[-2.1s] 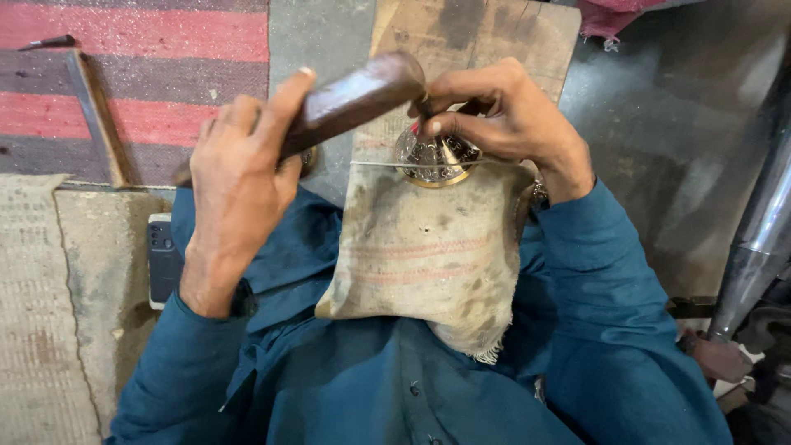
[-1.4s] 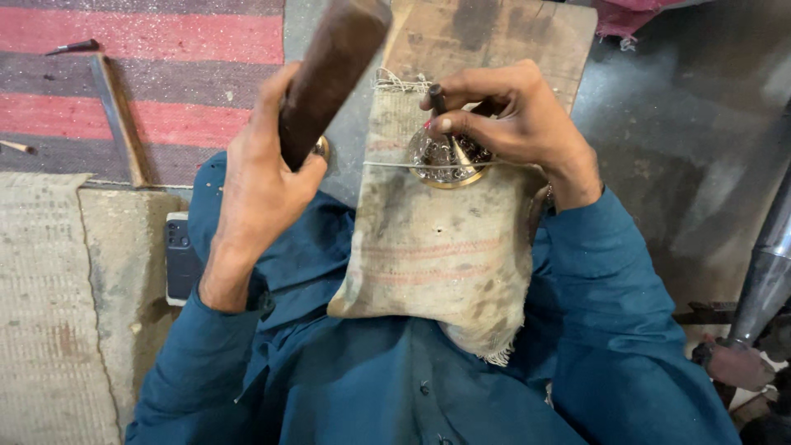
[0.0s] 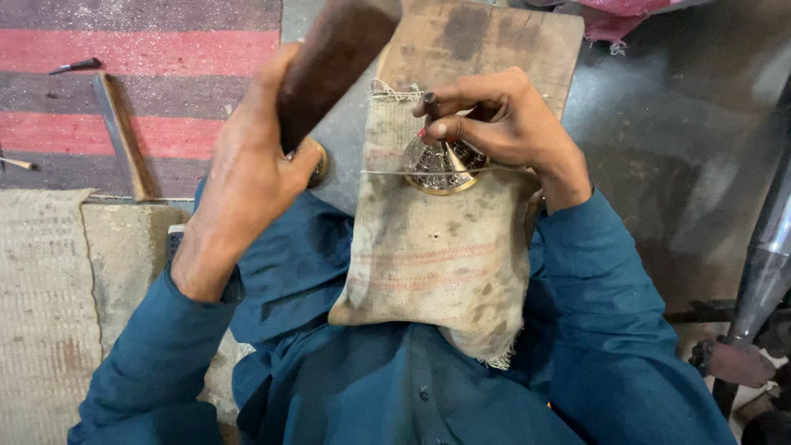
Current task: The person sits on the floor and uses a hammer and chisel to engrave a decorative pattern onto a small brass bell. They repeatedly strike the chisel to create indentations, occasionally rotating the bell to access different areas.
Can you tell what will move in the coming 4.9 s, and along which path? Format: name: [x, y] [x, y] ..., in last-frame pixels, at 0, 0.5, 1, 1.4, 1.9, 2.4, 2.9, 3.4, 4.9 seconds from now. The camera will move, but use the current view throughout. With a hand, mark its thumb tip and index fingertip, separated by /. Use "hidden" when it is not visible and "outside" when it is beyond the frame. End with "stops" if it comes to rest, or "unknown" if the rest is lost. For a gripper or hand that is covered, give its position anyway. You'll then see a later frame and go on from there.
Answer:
dark wooden mallet stick: [315, 89] [311, 108] [317, 94] [276, 151] [309, 319] [298, 328] stops
small metal chisel: [431, 111] [434, 118] [432, 114] [507, 65] [501, 111] [481, 108] [428, 273] [607, 230] hidden
engraved conical brass bell: [442, 166] [442, 166] [442, 166] [442, 166] [439, 159] [416, 134] [349, 257] [259, 151] hidden
left hand: [305, 139]/[314, 56] [293, 140]/[317, 58] [293, 125]/[316, 44] [269, 187]/[262, 132] [299, 319]/[311, 286] [306, 259]/[317, 228] [307, 258]/[311, 217] [243, 105]/[261, 103] [305, 134]/[313, 123]
right hand: [435, 132]/[426, 106] [437, 134]/[428, 109] [438, 135]/[425, 110] [505, 79]/[501, 67] [476, 116]/[511, 119] [431, 126]/[488, 106] [353, 274]/[423, 256] [662, 200]/[613, 219] [624, 302]/[598, 260]

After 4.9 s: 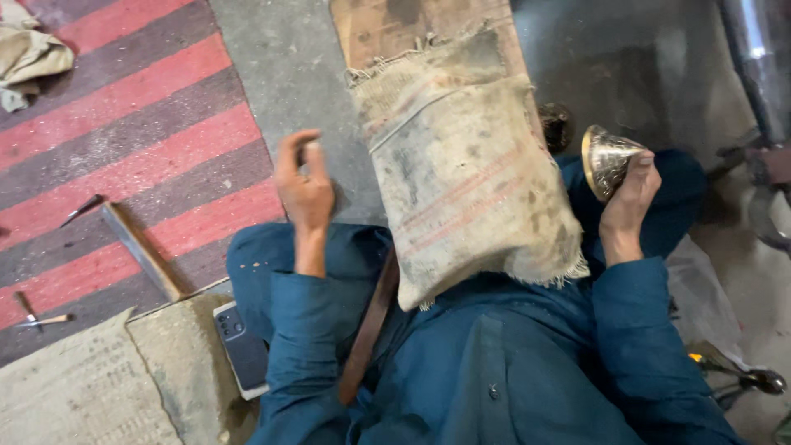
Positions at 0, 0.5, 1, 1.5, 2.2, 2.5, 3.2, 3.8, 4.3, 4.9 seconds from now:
small metal chisel: hidden [581, 115] hidden hidden hidden [534, 76] [523, 82] [528, 81] stops
engraved conical brass bell: [611, 162] [530, 133] [444, 102] [450, 102] [433, 91] [438, 85] [433, 95] [442, 96] [427, 95] [427, 95]
thin holding string: [426, 108] [441, 96] [444, 44] [454, 89] [465, 80] [449, 95] [448, 103] [469, 88] [441, 103] [439, 104]
left hand: [311, 135]/[313, 123] [422, 114]/[410, 108] [434, 50]/[436, 37] [451, 138]/[454, 86] [435, 111]/[441, 74] [430, 11]/outside [452, 63]/[458, 47] [461, 50]/[447, 21] [327, 90]/[324, 63] [421, 152]/[423, 151]
right hand: [661, 136]/[615, 130] [555, 121]/[549, 87] [450, 30]/[451, 28] [503, 26]/[499, 38] [518, 35]/[500, 39] [522, 31]/[509, 53] [509, 50]/[506, 72] [515, 46]/[515, 43] [516, 48]/[512, 38] [512, 33]/[506, 29]

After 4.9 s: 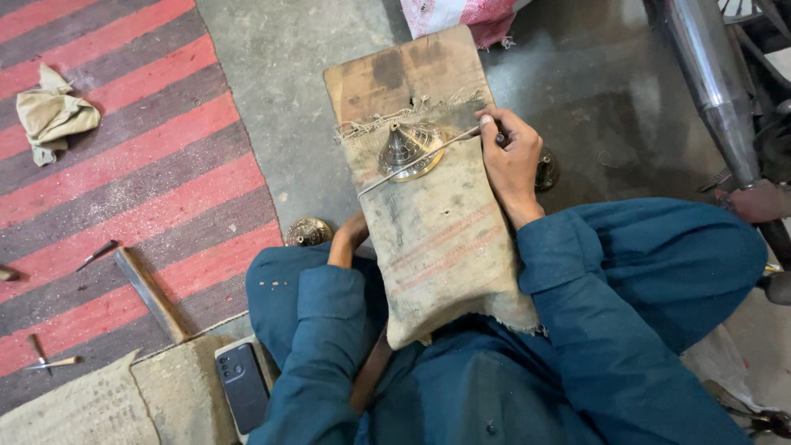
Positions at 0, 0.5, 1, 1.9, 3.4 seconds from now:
small metal chisel: [501, 137] [501, 138] [502, 138] [523, 147] [509, 151]
left hand: [409, 198]/[413, 196] [421, 191]/[433, 193] [416, 182]/[428, 180] [319, 206]/[326, 197] [347, 289]/[337, 292]
right hand: [480, 99]/[475, 96] [480, 102]/[476, 101] [483, 107]/[478, 106] [512, 117]/[503, 115] [518, 107]/[513, 110]

